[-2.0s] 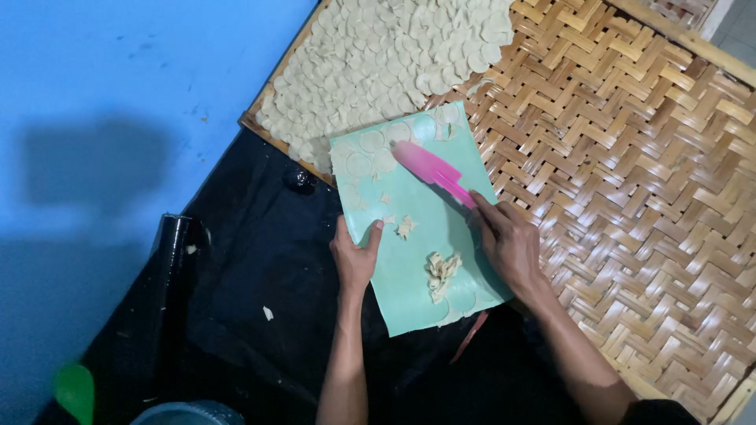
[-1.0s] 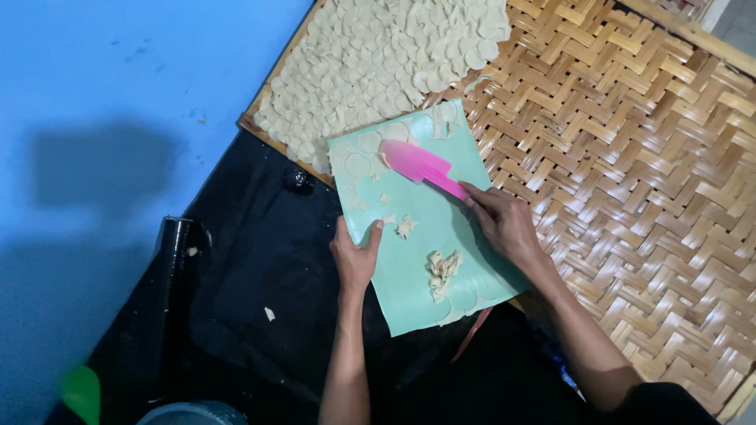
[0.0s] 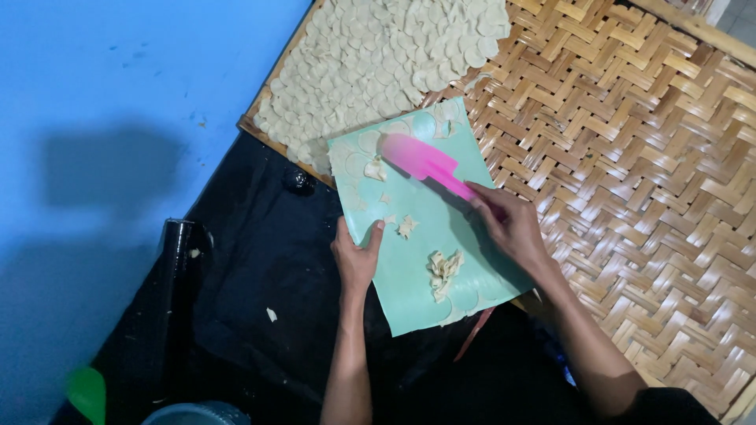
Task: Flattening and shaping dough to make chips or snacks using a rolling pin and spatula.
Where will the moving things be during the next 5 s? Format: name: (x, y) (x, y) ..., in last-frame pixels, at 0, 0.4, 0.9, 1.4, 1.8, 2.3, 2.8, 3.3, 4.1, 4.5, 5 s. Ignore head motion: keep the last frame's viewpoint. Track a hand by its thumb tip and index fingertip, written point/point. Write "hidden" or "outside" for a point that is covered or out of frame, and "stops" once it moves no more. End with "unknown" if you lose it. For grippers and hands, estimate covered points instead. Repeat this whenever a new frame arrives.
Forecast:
pink plastic spatula: (431, 166) (419, 173) (425, 173) (430, 171) (424, 191) (483, 125) (535, 35) (547, 35) (414, 176) (421, 159) (412, 166)
round dough chip: (376, 170) (377, 175) (377, 175) (377, 175) (377, 188) (438, 100) (503, 7) hidden hidden hidden hidden
right hand: (477, 201)/(473, 185) (473, 207)/(464, 186) (480, 205)/(463, 180) (477, 203)/(465, 184) (478, 213)/(471, 200) (520, 171)/(511, 162) (554, 81)/(558, 70) (559, 97)/(566, 72) (456, 215)/(452, 194) (462, 205)/(459, 184) (457, 208)/(451, 186)

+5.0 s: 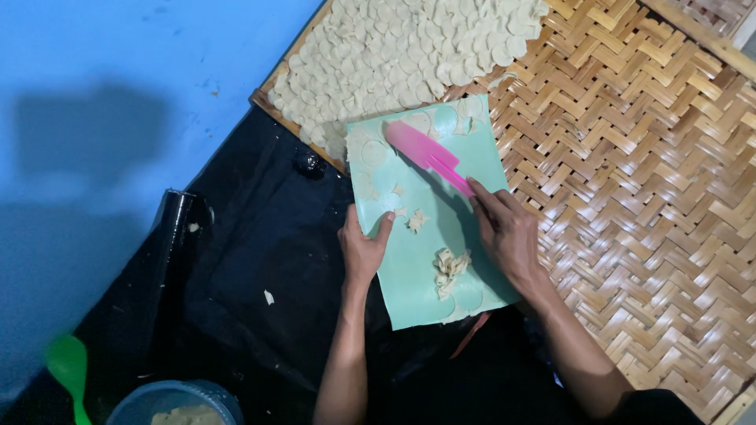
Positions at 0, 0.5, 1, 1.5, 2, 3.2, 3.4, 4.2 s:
pink plastic spatula: (432, 157) (425, 161) (418, 161) (417, 165) (447, 151) (588, 28) (539, 82) (426, 175)
mint green plastic mat: (432, 213) (433, 213) (433, 213) (433, 213) (434, 216) (434, 218) (430, 219) (414, 225)
round dough chip: (373, 152) (373, 152) (372, 152) (372, 156) (403, 133) hidden hidden hidden
left hand: (392, 215)/(374, 209) (392, 215)/(375, 210) (392, 214)/(375, 209) (391, 215)/(374, 209) (392, 216)/(373, 210) (390, 221)/(372, 215) (388, 219)/(370, 214) (375, 231)/(356, 229)
right hand: (474, 204)/(470, 181) (468, 199)/(462, 177) (461, 196)/(457, 178) (463, 198)/(456, 183) (491, 199)/(481, 187) (595, 90)/(606, 66) (560, 142)/(566, 116) (469, 215)/(462, 194)

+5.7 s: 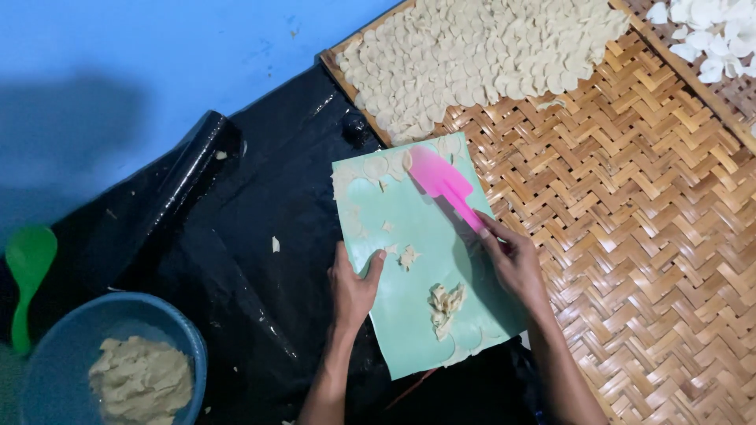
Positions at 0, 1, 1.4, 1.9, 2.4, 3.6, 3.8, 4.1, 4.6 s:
pink plastic spatula: (448, 187) (469, 188) (502, 243) (481, 232) (446, 248) (485, 214) (475, 159) (458, 150) (474, 145)
mint green plastic mat: (424, 254) (427, 280) (425, 274) stops
round dough chip: (409, 161) (425, 163) (446, 223) (446, 216) (446, 216) (437, 198) (431, 143) (417, 139) (414, 139)
right hand: (482, 233)/(479, 214) (524, 231)/(512, 223) (552, 285)/(546, 270) (535, 279)/(528, 255) (506, 293)/(492, 261) (532, 256)/(522, 246) (520, 204)/(515, 191) (501, 187)/(496, 175) (515, 203)/(513, 177)

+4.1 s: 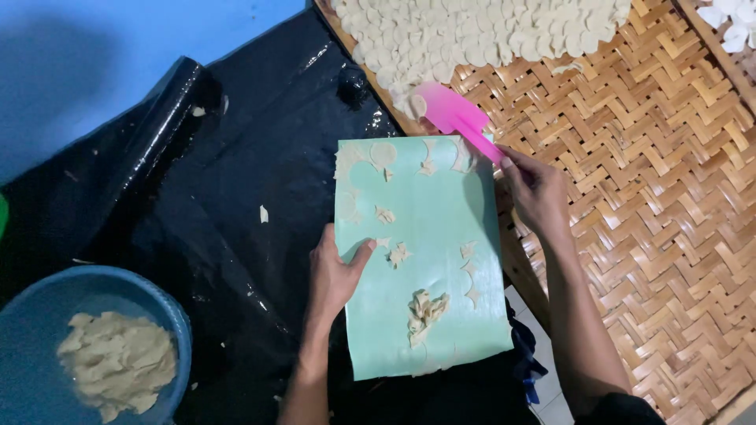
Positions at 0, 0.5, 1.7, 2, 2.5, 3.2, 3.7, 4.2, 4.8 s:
pink plastic spatula: (461, 119) (478, 115) (444, 162) (477, 131) (480, 115) (488, 119) (471, 114) (417, 192) (399, 197)
round dough chip: (383, 153) (383, 153) (391, 136) (429, 104) (428, 99) (437, 93) (430, 93) stops
right hand: (505, 163)/(500, 149) (519, 181)/(519, 152) (497, 214)/(486, 200) (518, 190)/(515, 171) (525, 159)/(523, 144) (530, 178)/(531, 157) (520, 163)/(514, 141) (478, 225)/(474, 206) (461, 234)/(454, 210)

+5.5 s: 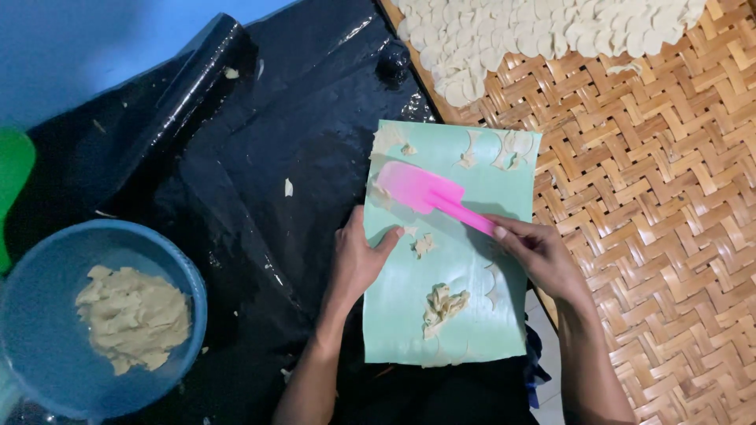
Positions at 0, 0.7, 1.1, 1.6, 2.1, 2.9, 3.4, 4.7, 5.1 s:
pink plastic spatula: (433, 195) (527, 105) (545, 90) (577, 138) (449, 205) (361, 270) (369, 250) (406, 134) (409, 140)
mint green plastic mat: (448, 243) (448, 248) (449, 247) (428, 250) (330, 211) (328, 194) (326, 210) (357, 230) (356, 227)
ragged dough scrap: (515, 148) (515, 148) (515, 148) (495, 143) (371, 105) (363, 101) (363, 101) (363, 139) (343, 284)
left hand: (402, 230)/(380, 212) (400, 231)/(381, 217) (401, 230)/(383, 215) (375, 234)/(362, 218) (255, 238)/(205, 221) (293, 263)/(294, 284) (280, 311)/(262, 320) (325, 322)/(325, 304) (319, 319)/(321, 303)
right hand: (498, 234)/(488, 221) (567, 162)/(566, 150) (571, 162)/(573, 136) (597, 216)/(600, 199) (502, 264)/(495, 246) (425, 306)/(418, 288) (438, 285)/(437, 283) (449, 178)/(457, 180) (474, 194)/(477, 185)

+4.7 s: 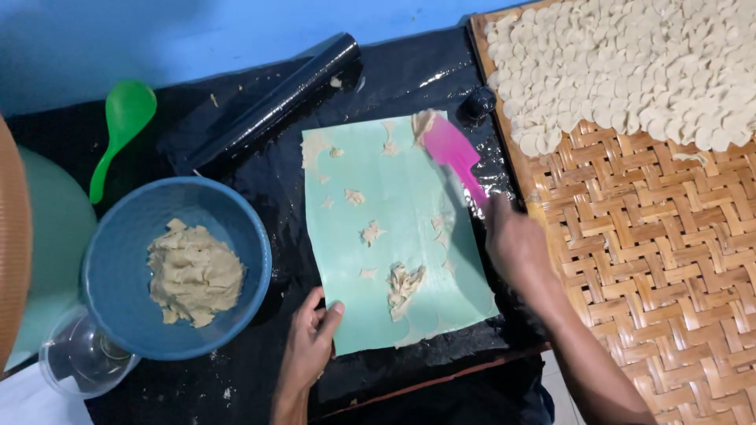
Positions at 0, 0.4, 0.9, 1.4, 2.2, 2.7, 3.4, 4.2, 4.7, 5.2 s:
pink plastic spatula: (457, 158) (459, 163) (409, 163) (415, 144) (426, 149) (463, 214) (499, 253) (511, 290) (483, 295) (424, 307)
mint green plastic mat: (391, 231) (390, 230) (392, 230) (396, 236) (397, 238) (398, 220) (387, 205) (385, 199) stops
ragged dough scrap: (424, 125) (386, 197) (386, 197) (386, 197) (386, 197) (394, 242) (401, 209) stops
left hand: (340, 305)/(344, 291) (336, 302)/(340, 290) (337, 303)/(342, 290) (331, 304)/(335, 289) (330, 304)/(337, 291) (326, 293)/(334, 282) (324, 287)/(332, 275) (320, 276)/(329, 264) (321, 273)/(332, 266) (326, 276)/(335, 267)
right hand: (488, 207)/(495, 212) (508, 225)/(513, 217) (467, 188)/(472, 190) (463, 175)/(473, 176) (476, 178)/(484, 175) (512, 253)/(521, 250) (541, 307)/(544, 305) (560, 342)/(563, 336) (528, 360)/(532, 359) (462, 375)/(469, 377)

